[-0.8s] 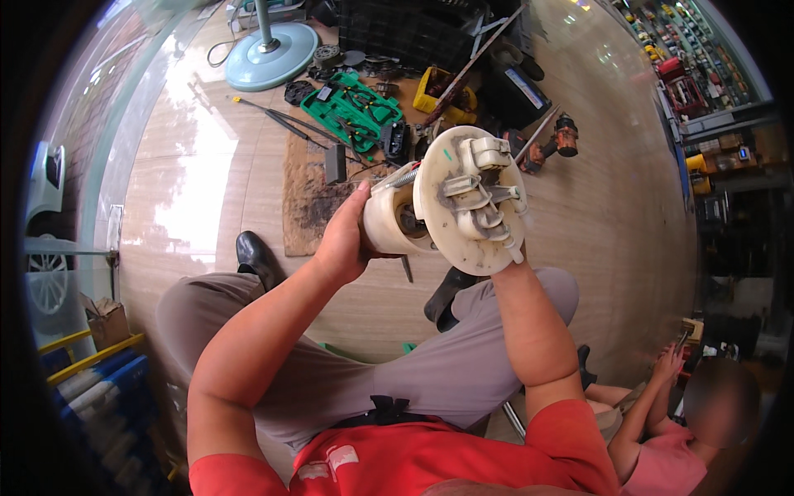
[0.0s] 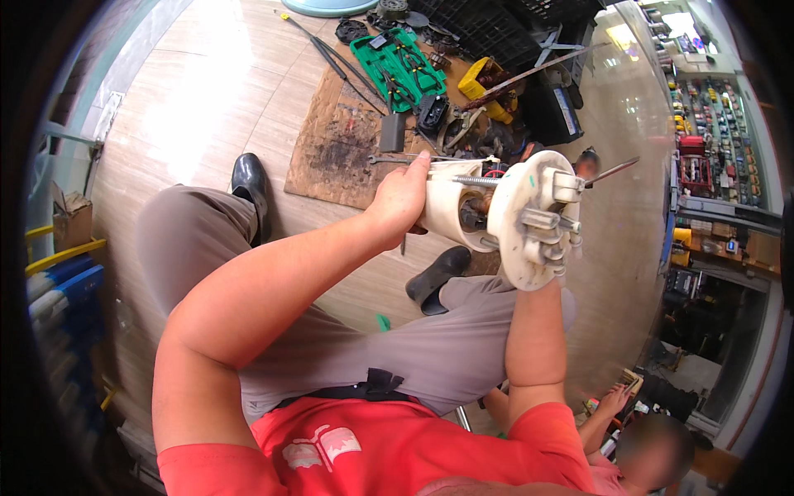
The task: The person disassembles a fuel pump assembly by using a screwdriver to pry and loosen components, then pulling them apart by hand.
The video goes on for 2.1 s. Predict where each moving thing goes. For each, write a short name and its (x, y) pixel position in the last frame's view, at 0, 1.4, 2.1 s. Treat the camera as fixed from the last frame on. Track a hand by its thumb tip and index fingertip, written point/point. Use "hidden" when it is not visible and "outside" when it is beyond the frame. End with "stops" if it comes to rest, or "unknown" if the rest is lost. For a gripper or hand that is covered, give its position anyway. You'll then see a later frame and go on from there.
white plastic fuel pump assembly: (496, 211) (522, 194) (507, 194)
left hand: (424, 153)/(430, 180) (451, 161)/(440, 213) (466, 181)/(446, 160)
right hand: (568, 190)/(541, 164) (551, 183)/(541, 166) (521, 183)/(511, 164)

